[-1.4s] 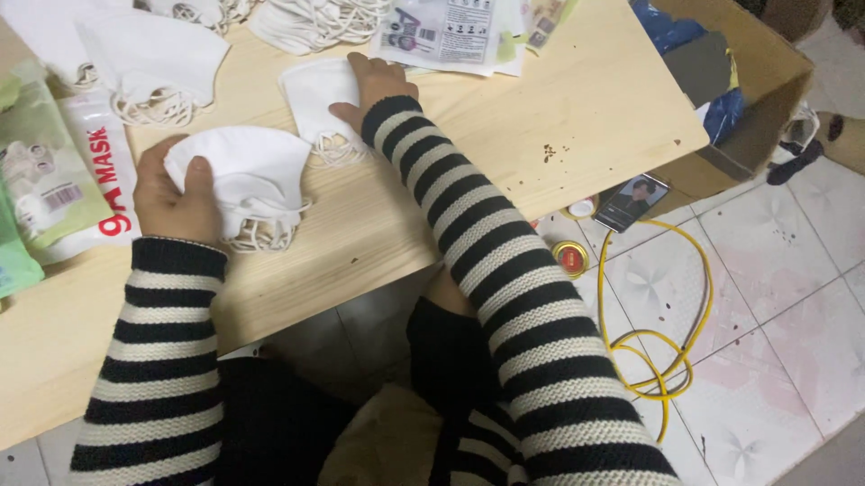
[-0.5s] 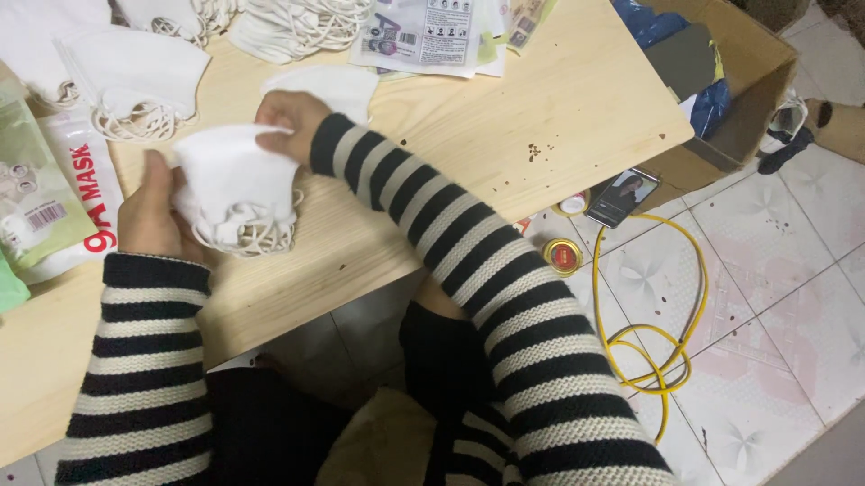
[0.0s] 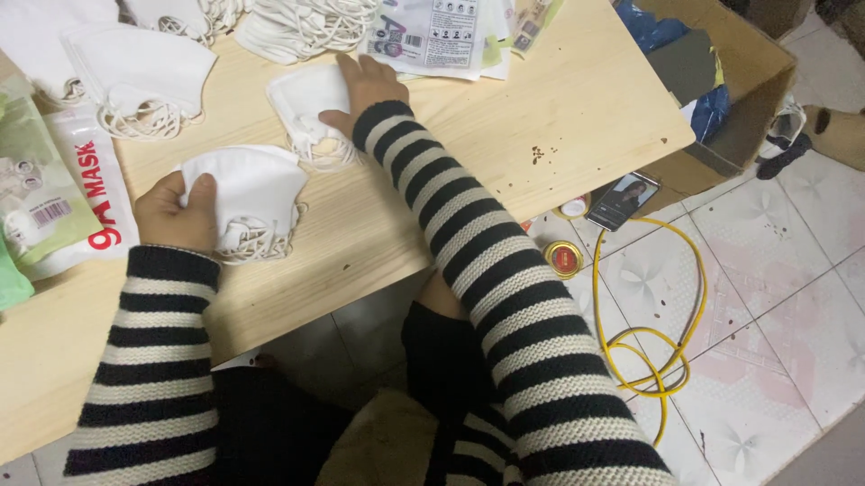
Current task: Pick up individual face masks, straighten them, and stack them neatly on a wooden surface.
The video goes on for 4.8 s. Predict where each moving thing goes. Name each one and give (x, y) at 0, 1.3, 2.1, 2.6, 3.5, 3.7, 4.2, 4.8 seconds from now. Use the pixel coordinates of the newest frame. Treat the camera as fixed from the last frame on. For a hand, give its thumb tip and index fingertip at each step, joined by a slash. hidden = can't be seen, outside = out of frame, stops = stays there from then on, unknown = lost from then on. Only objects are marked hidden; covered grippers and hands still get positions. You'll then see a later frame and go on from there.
stack of white face masks: (246, 196) (237, 193) (245, 184) (238, 184) (229, 194) (237, 193) (224, 190) (223, 190)
white face mask: (308, 105) (265, 99) (235, 164) (227, 168) (229, 181) hidden hidden hidden
white face mask: hidden hidden (317, 85) (317, 85) (303, 106) (264, 77) (220, 170) (219, 171)
left hand: (207, 178)/(214, 177) (181, 167)/(197, 168) (170, 152)/(187, 141) (135, 153)/(188, 149) (180, 167)/(189, 154) (184, 167)/(191, 155) (161, 161)/(182, 154) (160, 162)/(179, 156)
right hand: (319, 114)/(343, 53) (295, 61)/(308, 51) (268, 116)/(272, 108) (263, 121)/(269, 115) (327, 82)/(332, 61) (305, 35)/(312, 11) (247, 132)/(241, 118) (247, 135)/(245, 126)

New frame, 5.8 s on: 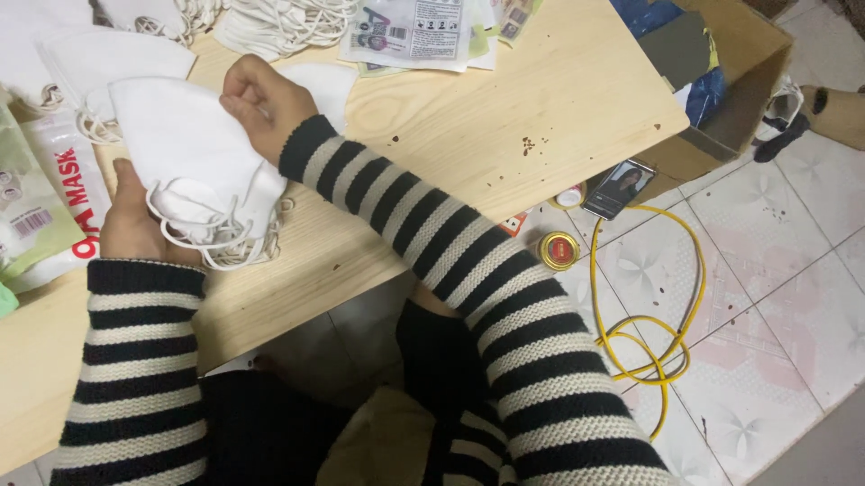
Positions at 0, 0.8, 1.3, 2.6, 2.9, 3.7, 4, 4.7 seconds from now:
stack of white face masks: (230, 216) (220, 199) (229, 204) (226, 221) (211, 211) (217, 194) (214, 199) (206, 201)
white face mask: (186, 142) (212, 179) (231, 190) hidden hidden hidden hidden hidden
white face mask: (318, 92) (318, 92) (290, 102) (203, 132) (204, 191) (215, 178) hidden hidden
white face mask: hidden hidden hidden (320, 100) (320, 100) (297, 102) (266, 65) (215, 174)
left hand: (177, 185)/(187, 174) (157, 162)/(180, 147) (188, 185)/(131, 140) (110, 164)/(185, 182) (170, 180)/(176, 181) (164, 173)/(177, 158) (164, 182)/(173, 177) (158, 173)/(168, 164)
right hand: (227, 97)/(233, 99) (232, 126)/(239, 128) (301, 103)/(316, 66) (276, 133)/(254, 136) (245, 169)/(240, 171) (327, 129)/(310, 118) (303, 93)/(286, 90) (226, 185)/(216, 184)

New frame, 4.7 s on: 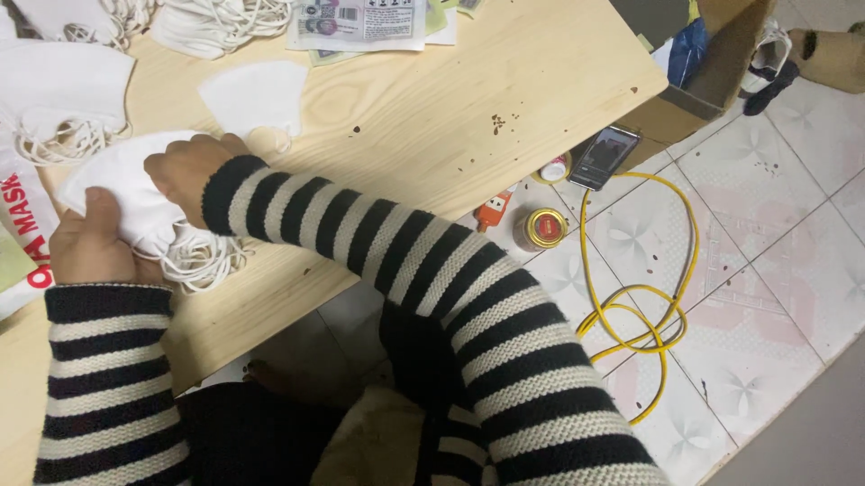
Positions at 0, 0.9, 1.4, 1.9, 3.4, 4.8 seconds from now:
stack of white face masks: (160, 209) (165, 205) (177, 234) (193, 225) (239, 117) (223, 110)
bunch of white face masks: (257, 97) (235, 93) (135, 182) (72, 176) (161, 193) (156, 197)
white face mask: hidden hidden hidden hidden (239, 103) (167, 187)
left hand: (100, 185)/(112, 174) (107, 187)/(122, 184) (104, 181)/(117, 173) (26, 187)/(37, 184) (117, 186)/(118, 168) (90, 172)/(109, 159)
right hand: (181, 190)/(171, 190) (285, 113)/(277, 91) (202, 182)/(184, 178) (172, 132)/(153, 115) (245, 114)/(266, 65) (166, 146)/(178, 140)

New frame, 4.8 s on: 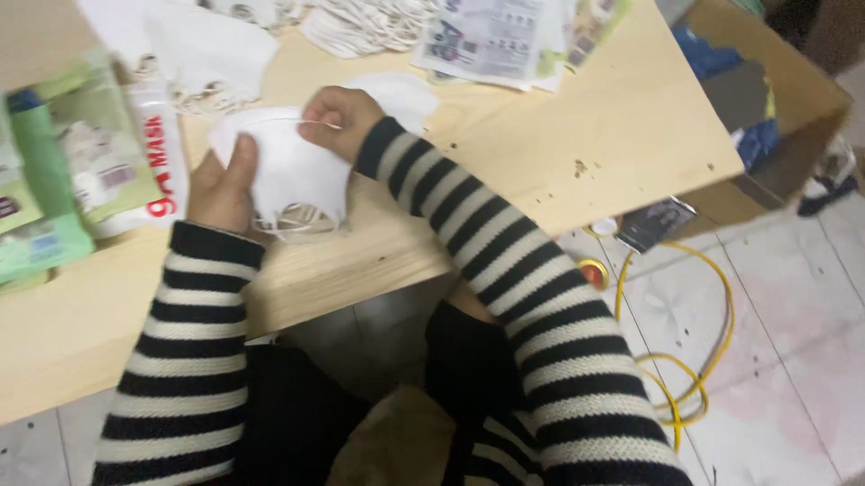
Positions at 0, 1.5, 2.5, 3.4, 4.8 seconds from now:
white face mask: (399, 99) (292, 160) (292, 164) (285, 162) hidden
white face mask: hidden (414, 105) (414, 105) (397, 106) (340, 168)
left hand: (246, 135)/(253, 128) (230, 138)/(241, 139) (254, 151)/(249, 140) stops
right hand: (299, 128)/(309, 125) (304, 129)/(314, 122) (378, 116)/(398, 80) (406, 81)/(394, 76) (298, 126)/(321, 122)

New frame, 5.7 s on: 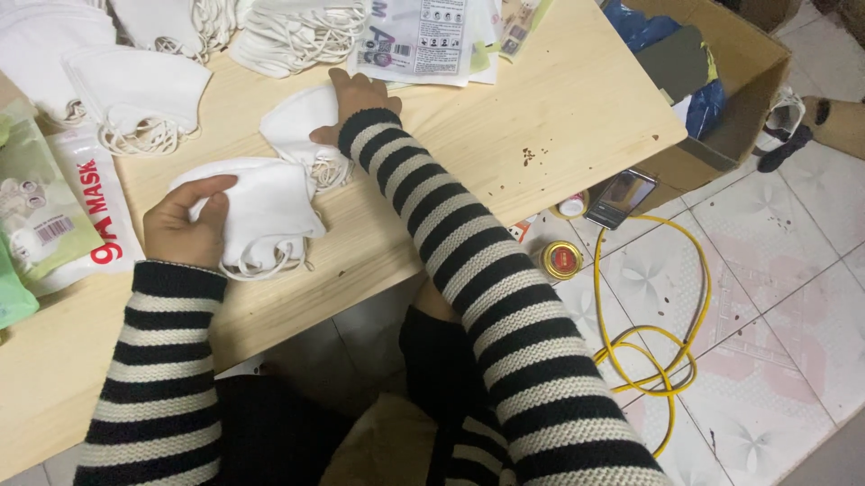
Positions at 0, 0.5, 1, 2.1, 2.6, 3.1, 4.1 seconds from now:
bunch of white face masks: (257, 209) (248, 216) (231, 208) (242, 202) (257, 210) (235, 202) (210, 202)
white face mask: (300, 119) (249, 98) (218, 188) (239, 185) hidden hidden hidden
white face mask: hidden hidden hidden hidden (300, 119) (294, 109) (197, 184)
left hand: (220, 196)/(231, 183) (169, 172)/(212, 187) (122, 169)/(169, 141) (192, 177)/(199, 173) (210, 190)/(218, 190) (172, 182)/(183, 177) (188, 175)/(184, 158)
right hand: (312, 138)/(334, 73) (280, 52)/(282, 38) (227, 141)/(237, 143) (264, 116)/(272, 116) (317, 138)/(338, 94) (342, 113)/(336, 93) (251, 189)/(240, 176)

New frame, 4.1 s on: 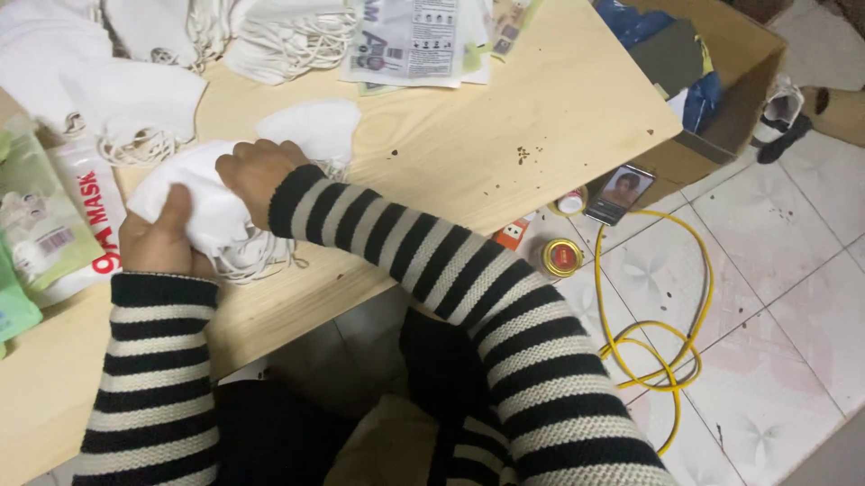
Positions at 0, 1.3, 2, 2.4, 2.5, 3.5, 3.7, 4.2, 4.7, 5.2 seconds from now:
bunch of white face masks: (210, 209) (223, 212) (225, 207) (234, 211) (234, 211) (226, 213) (230, 206) (248, 216) (249, 226) (241, 211)
white face mask: (311, 128) (202, 189) (219, 191) (230, 194) (230, 196) hidden hidden hidden hidden hidden
white face mask: hidden (324, 120) (324, 120) (293, 132) (291, 131) (213, 196) (224, 190) (247, 201) hidden hidden
white face mask: hidden hidden hidden hidden hidden (303, 128) (303, 128) (296, 132) (231, 152) (240, 195)
left hand: (187, 183)/(183, 167) (177, 187)/(182, 171) (184, 189)/(187, 178) (197, 192)/(196, 179) (196, 194)/(194, 180) (198, 193)/(196, 185) (197, 194)/(193, 179) (215, 209)/(152, 172) (150, 178)/(209, 195) (207, 197)/(206, 186)
right hand: (250, 196)/(238, 183) (258, 166)/(247, 172) (269, 159)/(260, 154) (337, 136)/(327, 126) (336, 139)/(324, 129) (250, 182)/(252, 187) (320, 136)/(311, 122) (335, 148)/(324, 132) (277, 146)/(263, 150) (300, 158)/(293, 148)

